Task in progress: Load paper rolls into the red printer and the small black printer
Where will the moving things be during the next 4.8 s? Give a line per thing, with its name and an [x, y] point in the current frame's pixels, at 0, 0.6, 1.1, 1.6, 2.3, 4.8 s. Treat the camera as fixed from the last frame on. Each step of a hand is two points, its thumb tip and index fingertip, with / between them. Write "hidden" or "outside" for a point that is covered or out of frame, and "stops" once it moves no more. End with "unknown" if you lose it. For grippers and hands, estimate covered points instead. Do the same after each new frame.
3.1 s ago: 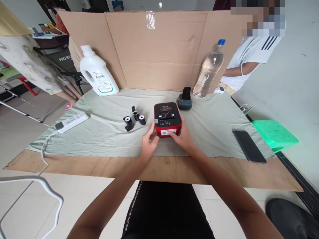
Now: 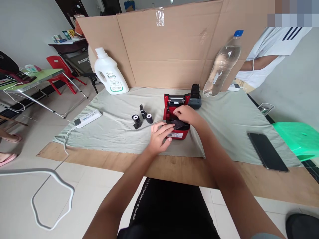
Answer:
black paper roll with white core: [176, 119] [175, 118] [173, 107] [167, 109] [172, 115] [128, 113]
left hand: [171, 137]/[176, 130] [168, 135]/[173, 131] [166, 106]/[166, 105] [165, 113]/[163, 108] [172, 124]/[169, 107] unknown
right hand: [176, 115]/[174, 119] [177, 120]/[172, 117] [172, 111]/[168, 105] [169, 111]/[169, 106] [169, 113]/[165, 106] [136, 121]/[132, 118]

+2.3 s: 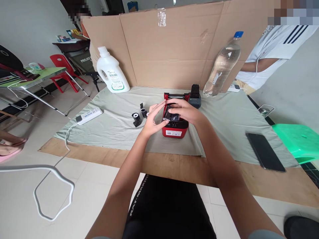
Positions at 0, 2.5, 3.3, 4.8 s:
black paper roll with white core: [137, 118] [137, 118] [160, 108] [174, 113]
black paper roll with white core: [171, 113] [129, 110] stops
right hand: [168, 111]/[165, 104] [136, 119]/[132, 116] [163, 106]/[167, 111] [176, 114]/[175, 113]

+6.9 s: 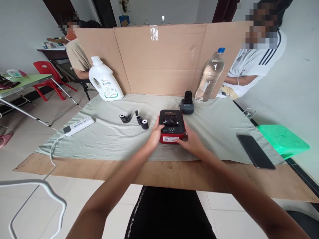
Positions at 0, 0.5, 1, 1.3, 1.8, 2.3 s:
red printer with black lid: [171, 126] [166, 104] stops
small black printer: [187, 106] [187, 106] [185, 105] [184, 123] [176, 141] [177, 142]
left hand: [163, 125]/[161, 115] [160, 99]/[161, 93] [179, 139]/[182, 130] [176, 136]/[175, 126] [167, 137]/[173, 129] [168, 138]/[173, 129]
right hand: [175, 139]/[181, 119] [168, 111]/[171, 98] [180, 111]/[193, 102] [179, 130]/[196, 113] [169, 145]/[188, 131] [169, 146]/[189, 132]

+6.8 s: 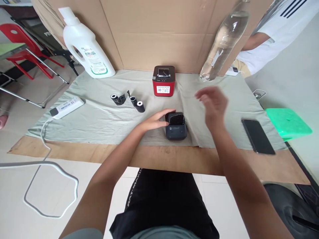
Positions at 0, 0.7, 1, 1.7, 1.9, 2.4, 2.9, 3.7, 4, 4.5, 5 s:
black paper roll with white core: [116, 99] [116, 99] [116, 99] [116, 99] [116, 99] [116, 99] [116, 99] [116, 99] [115, 99] [144, 89] [179, 119]
black paper roll with white core: hidden hidden [176, 120] [174, 117] [172, 108] [164, 100] [161, 99] [136, 91] stops
left hand: [170, 125]/[177, 112] [170, 108]/[172, 108] [169, 110]/[169, 106] [166, 107]/[164, 101] [166, 107]/[169, 104] [162, 104]/[161, 95] [161, 103]/[161, 96] [167, 109]/[168, 105] unknown
right hand: [197, 99]/[193, 99] [182, 116]/[183, 118] [182, 120]/[178, 121] [176, 117]/[179, 119] [176, 111]/[173, 109] [166, 102]/[166, 97] [162, 101]/[162, 97] [134, 93]/[137, 89] [110, 95]/[111, 87] [139, 83]/[147, 87] [187, 116]/[182, 113]

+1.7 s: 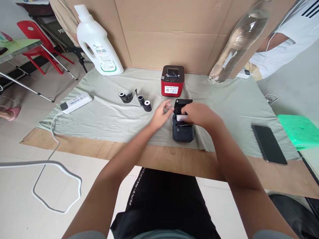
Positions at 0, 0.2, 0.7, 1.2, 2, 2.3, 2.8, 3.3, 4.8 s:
black paper roll with white core: [123, 97] [123, 97] [123, 97] [123, 97] [123, 97] [123, 97] [154, 88] [187, 120] [183, 121]
black paper roll with white core: [182, 118] [182, 109] [173, 100] [171, 99] [144, 90] stops
right hand: [183, 118]/[187, 120] [184, 112]/[182, 110] [176, 102]/[176, 97] [171, 101]/[171, 97] [142, 92]/[145, 88] [119, 92]/[120, 85] [150, 82]/[157, 86] [197, 118]/[191, 115] [185, 122]/[183, 121]

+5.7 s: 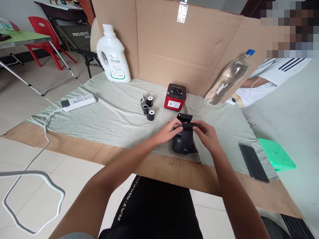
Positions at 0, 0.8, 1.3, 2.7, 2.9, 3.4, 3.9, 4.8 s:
black paper roll with white core: [186, 126] [183, 132] [181, 132] hidden hidden hidden hidden hidden
left hand: [182, 127]/[181, 128] [178, 130]/[181, 131] [180, 131]/[180, 133] [185, 154]/[177, 155] [184, 138]/[176, 142] [182, 139]/[182, 127] [179, 136]/[182, 128] [181, 142]/[182, 127]
right hand: [192, 126]/[189, 123] [186, 134]/[185, 130] [186, 133]/[183, 131] [189, 132]/[187, 128] [189, 134]/[186, 126] stops

